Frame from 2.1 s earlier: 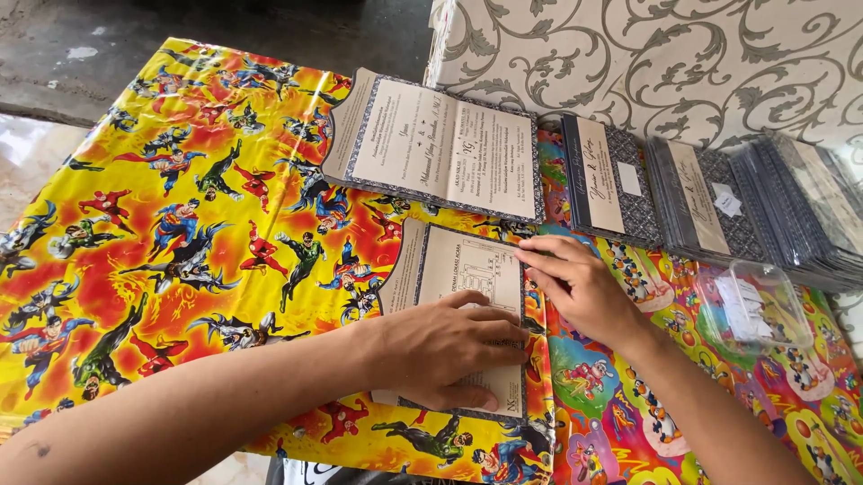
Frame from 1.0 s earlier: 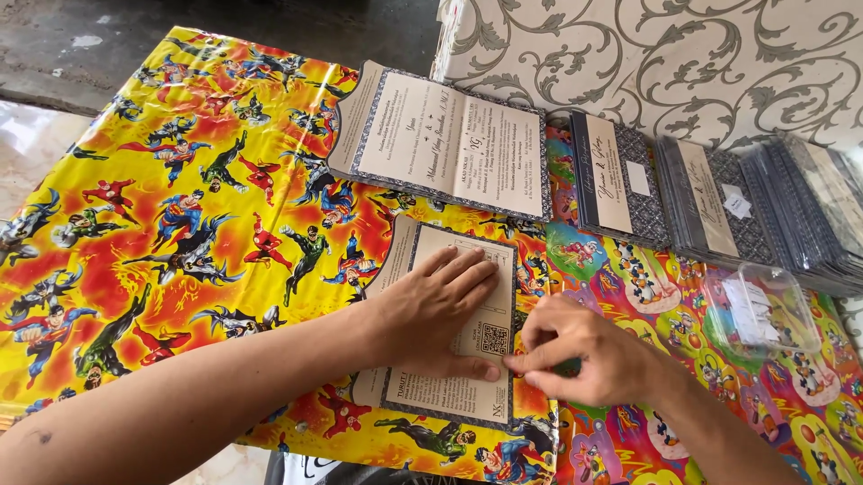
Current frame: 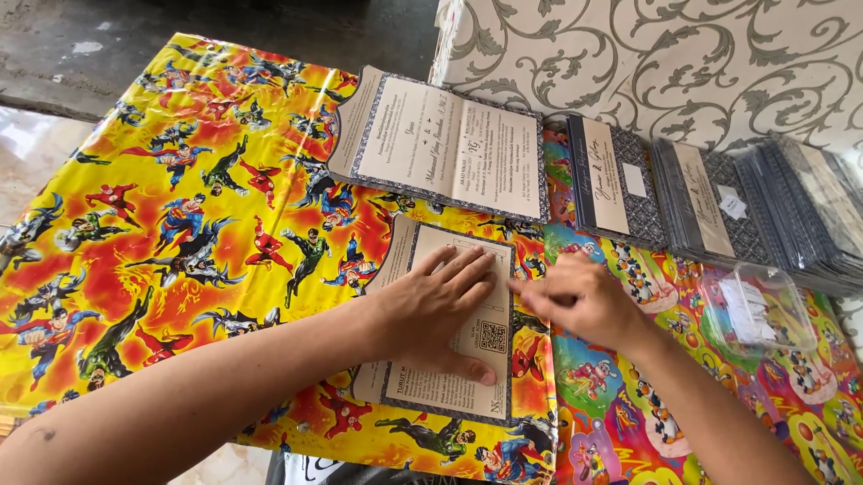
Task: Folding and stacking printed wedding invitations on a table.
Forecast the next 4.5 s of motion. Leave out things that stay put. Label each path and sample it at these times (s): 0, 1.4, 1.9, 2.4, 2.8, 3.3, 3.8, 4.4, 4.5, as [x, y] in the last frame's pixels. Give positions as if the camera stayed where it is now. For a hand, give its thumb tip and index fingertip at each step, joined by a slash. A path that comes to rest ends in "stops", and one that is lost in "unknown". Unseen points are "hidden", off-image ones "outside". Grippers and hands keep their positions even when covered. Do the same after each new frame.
navy and cream wedding invitation: [448, 323] [448, 326] [467, 361] [499, 370] [506, 372] [503, 333] [521, 346] stops
left hand: [496, 393]/[490, 283] [497, 395]/[488, 280] [483, 327]/[425, 284] [484, 323]/[475, 300] [477, 339]/[465, 303] [488, 342]/[449, 298] [489, 343]/[481, 292] [490, 322]/[480, 282] [490, 310]/[482, 279]
right hand: [526, 299]/[511, 296] [533, 270]/[517, 257] [505, 325]/[501, 296] [515, 302]/[504, 295] [557, 282]/[556, 281] [592, 265]/[576, 254] [549, 320]/[528, 275] [525, 318]/[521, 309] [530, 307]/[523, 296]

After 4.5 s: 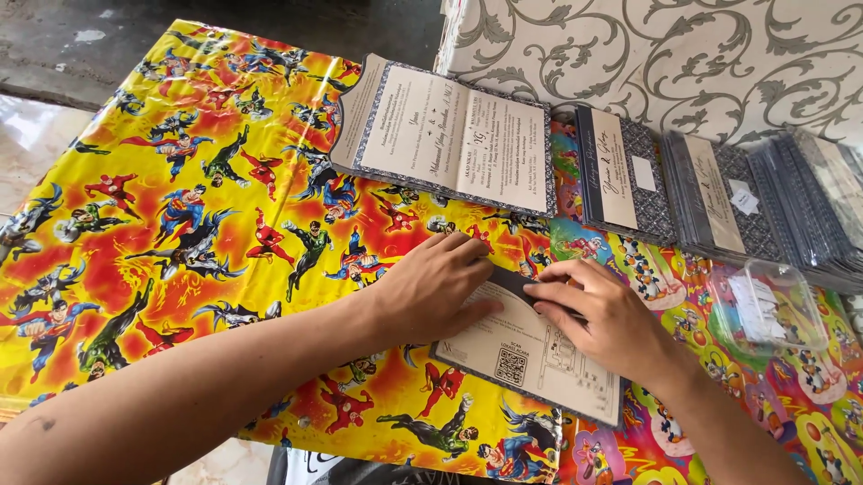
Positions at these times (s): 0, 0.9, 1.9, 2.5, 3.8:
navy and cream wedding invitation: [531, 339] [517, 321] [525, 272] [546, 348] [490, 297]
left hand: [495, 307]/[488, 274] [481, 265]/[483, 271] [462, 230]/[457, 229] [497, 302]/[494, 304] [434, 230]/[440, 240]
right hand: [536, 304]/[530, 293] [554, 279]/[549, 277] [605, 242]/[614, 235] [529, 289]/[532, 285] [589, 255]/[586, 265]

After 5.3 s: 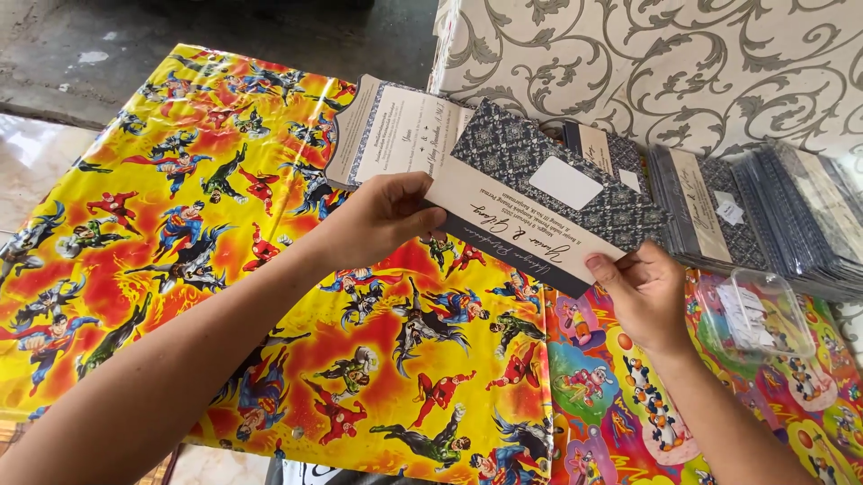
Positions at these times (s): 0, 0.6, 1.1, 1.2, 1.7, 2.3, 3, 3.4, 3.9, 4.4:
navy and cream wedding invitation: [537, 198] [669, 140] [640, 184] [625, 179] [606, 187] stops
navy and cream wedding invitation: [405, 135] [405, 135] [441, 153] [441, 154] [472, 152] [513, 233] [481, 345] [452, 352] [441, 344] [438, 353]
left hand: [441, 217]/[449, 223] [434, 207]/[436, 199] [398, 197]/[403, 178] [400, 192]/[404, 180] [395, 161]/[410, 164] [420, 236]/[432, 225] [458, 365]/[484, 318] [478, 382]/[459, 304] [473, 410]/[498, 296] [460, 432]/[510, 315]
right hand: [591, 261]/[604, 272] [653, 225]/[652, 233] [641, 235]/[730, 203] [630, 239]/[678, 204] [580, 252]/[606, 199] [607, 244]/[603, 242] [545, 304]/[547, 256] [511, 347]/[508, 291] [495, 416]/[509, 309] [518, 293]/[533, 249]

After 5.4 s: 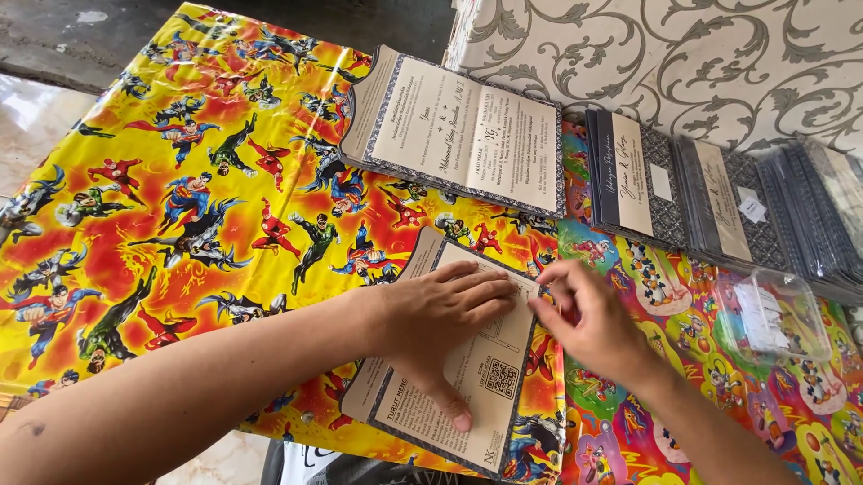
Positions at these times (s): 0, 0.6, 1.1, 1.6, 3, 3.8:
navy and cream wedding invitation: [448, 353] [451, 343] [449, 311] [455, 344] stops
left hand: [464, 433]/[518, 297] [471, 427]/[518, 291] [477, 385]/[502, 254] [476, 421]/[520, 284] stops
right hand: [533, 306]/[541, 288] [532, 291]/[549, 286] [509, 429]/[522, 378] [522, 304]/[546, 305] [525, 315]/[553, 324] [514, 367]/[557, 364]

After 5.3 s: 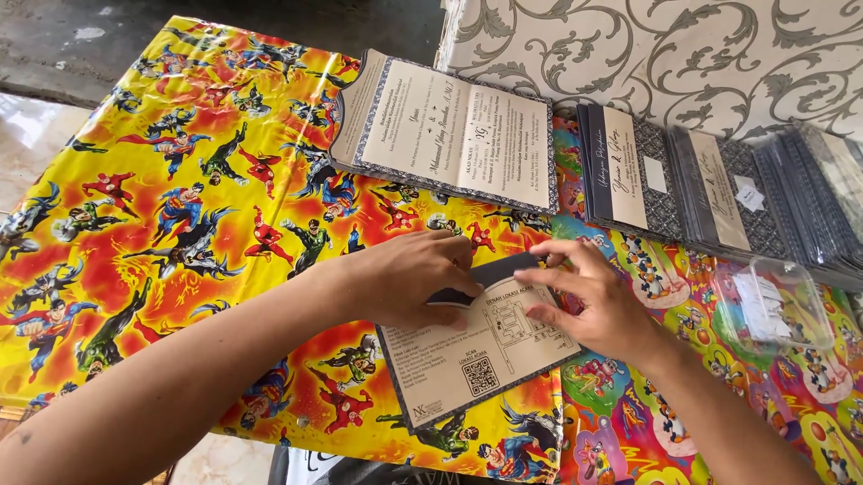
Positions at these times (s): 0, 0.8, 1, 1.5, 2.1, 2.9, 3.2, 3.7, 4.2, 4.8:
navy and cream wedding invitation: [479, 339] [478, 377] [522, 358] [524, 362] [534, 344] [530, 361] [518, 359] [495, 314] [527, 312] [670, 171]
left hand: [465, 324]/[477, 299] [488, 325]/[488, 306] [488, 306]/[483, 298] [502, 303]/[493, 300] [498, 292]/[488, 287] [493, 306]/[486, 295] [496, 302]/[490, 302] [473, 257]/[453, 268] [478, 248]/[473, 264] [464, 229]/[461, 237]
right hand: [525, 309]/[517, 276] [511, 316]/[509, 306] [549, 284]/[541, 282] [520, 297]/[522, 293] [568, 275]/[568, 273] [531, 301]/[527, 299] [523, 299]/[520, 297] [613, 258]/[610, 258] [584, 279]/[574, 256] [667, 215]/[764, 184]

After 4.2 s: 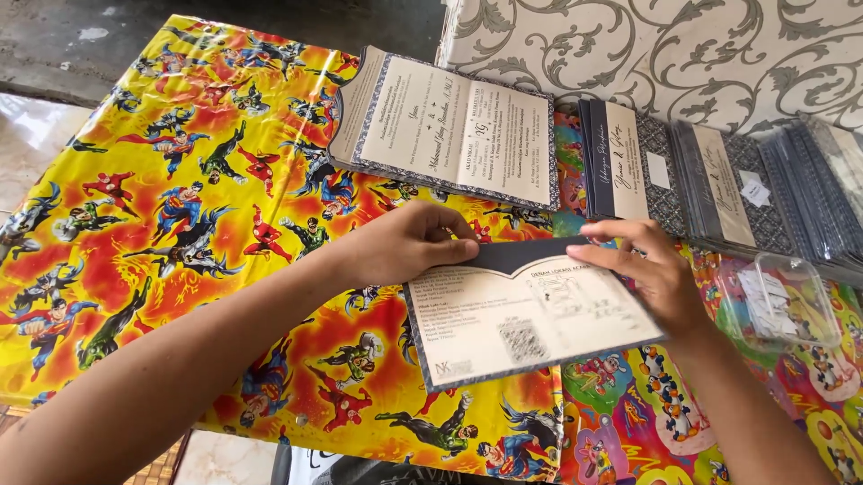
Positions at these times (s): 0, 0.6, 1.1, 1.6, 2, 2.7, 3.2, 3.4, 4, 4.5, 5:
navy and cream wedding invitation: [529, 310] [675, 167] [647, 170] [632, 162] hidden hidden hidden hidden hidden hidden hidden
stack of folded navy invitations: [628, 172] [628, 172] [628, 172] [628, 172] [636, 160] [690, 138] hidden [552, 228] [566, 250] [575, 270] [569, 235]
left hand: [480, 245]/[474, 261] [465, 226]/[462, 235] [471, 241]/[467, 241] [473, 244]/[470, 241] [476, 246]/[472, 242] [473, 245]/[473, 238] [480, 232]/[462, 168] [466, 208]/[451, 189] [495, 264]/[465, 177] [497, 262]/[489, 232] [487, 243]/[489, 209]
right hand: [587, 276]/[576, 253] [672, 211]/[772, 179] [617, 234]/[672, 196] [614, 227]/[646, 191] [617, 213]/[617, 202] [721, 197]/[718, 157] [635, 262]/[695, 247] [585, 281]/[652, 227] [575, 291]/[614, 239] [588, 283]/[619, 248] [600, 277]/[627, 235]

